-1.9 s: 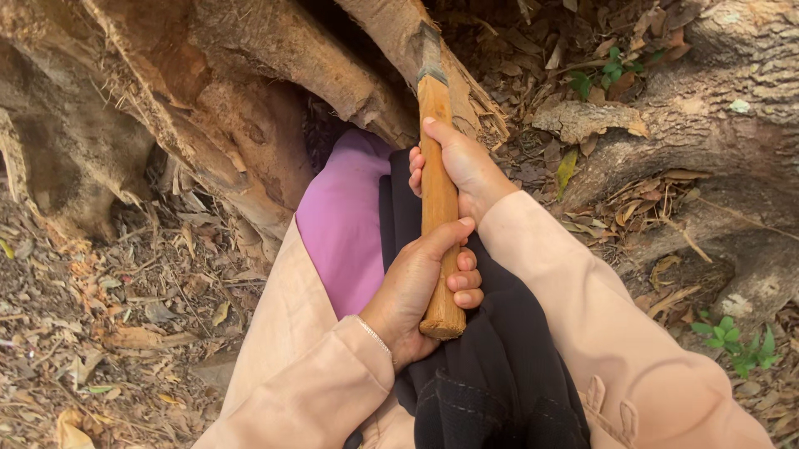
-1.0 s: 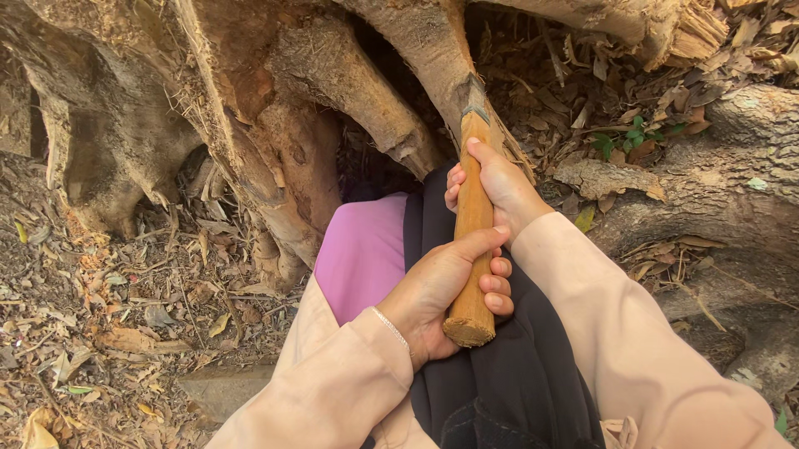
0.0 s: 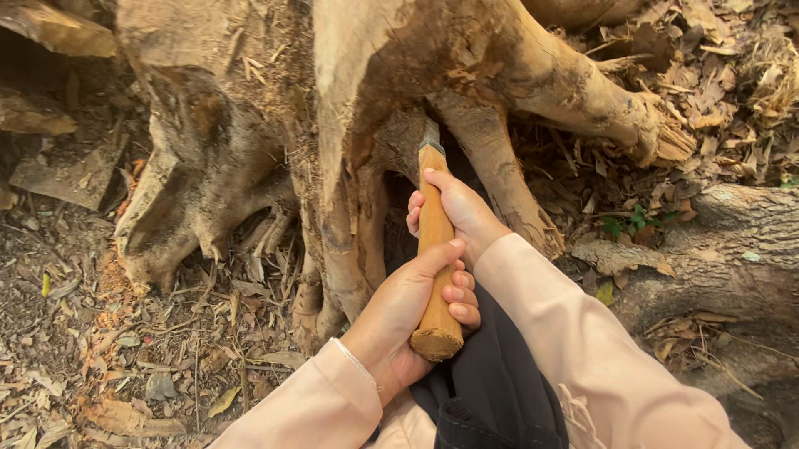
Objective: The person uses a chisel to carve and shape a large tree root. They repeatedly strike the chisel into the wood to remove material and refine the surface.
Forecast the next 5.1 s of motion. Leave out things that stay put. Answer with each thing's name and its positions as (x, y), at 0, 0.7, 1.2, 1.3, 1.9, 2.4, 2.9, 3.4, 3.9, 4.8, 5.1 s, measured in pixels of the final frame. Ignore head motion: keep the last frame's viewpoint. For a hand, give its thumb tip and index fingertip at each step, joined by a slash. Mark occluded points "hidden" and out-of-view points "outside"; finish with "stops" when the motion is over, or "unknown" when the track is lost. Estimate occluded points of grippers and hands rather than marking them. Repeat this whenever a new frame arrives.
wooden-handled chisel: (434, 231) (367, 221) (351, 229) (352, 229) (358, 235) (357, 238) (353, 239) (350, 244) (351, 247) (357, 252) (350, 257)
left hand: (456, 241)/(457, 260) (359, 229)/(373, 252) (344, 241)/(351, 269) (345, 245)/(352, 271) (358, 258)/(368, 270) (358, 267)/(368, 276) (352, 269)/(361, 276) (350, 279)/(360, 288) (347, 284)/(358, 289) (358, 298)/(360, 309) (353, 305)/(352, 315)
right hand: (428, 171)/(424, 182) (367, 149)/(366, 162) (353, 149)/(352, 169) (357, 151)/(353, 171) (364, 156)/(357, 179) (365, 159)/(359, 182) (363, 161)/(356, 184) (364, 167)/(355, 191) (361, 168)/(352, 193) (369, 166)/(361, 189) (367, 171)/(356, 193)

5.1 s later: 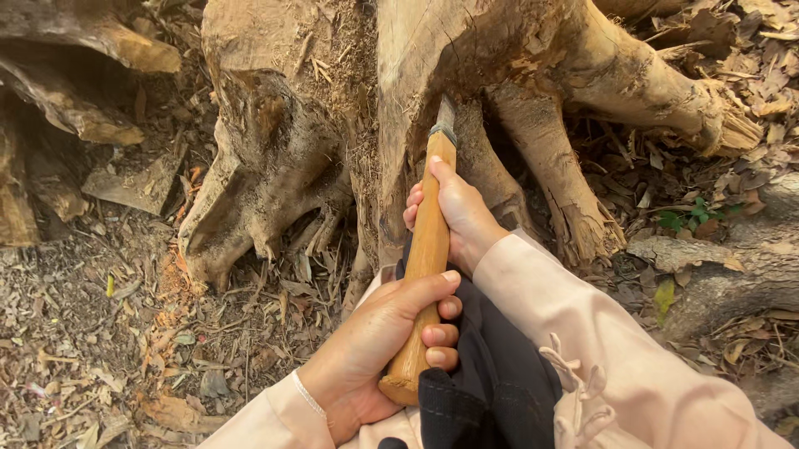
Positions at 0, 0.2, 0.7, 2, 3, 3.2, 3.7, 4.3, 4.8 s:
wooden-handled chisel: (429, 237) (427, 238) (449, 232) (460, 226) (451, 215) (442, 225) (446, 240) (411, 207) (373, 144)
left hand: (452, 274)/(447, 286) (451, 271)/(443, 288) (476, 270)/(472, 285) (507, 214)/(512, 220) (499, 184)/(509, 174) (489, 197)/(502, 192) (495, 224)/(505, 227) (450, 213)/(457, 217) (383, 142)/(411, 143)
right hand: (436, 157)/(424, 179) (434, 157)/(421, 181) (443, 150)/(438, 164) (409, 203)/(413, 217) (416, 219)/(430, 226) (411, 226)/(426, 234) (413, 235)/(423, 242) (379, 182)/(385, 194) (342, 119)/(349, 140)

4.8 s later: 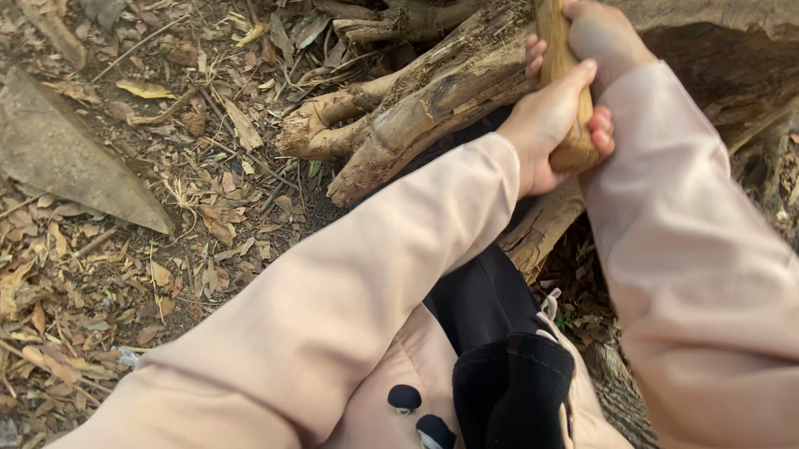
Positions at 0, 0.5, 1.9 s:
left hand: (590, 64)/(592, 94) (596, 50)/(606, 88) (574, 68)/(609, 102)
right hand: outside/(534, 21) outside/(541, 21) (537, 12)/(524, 37)

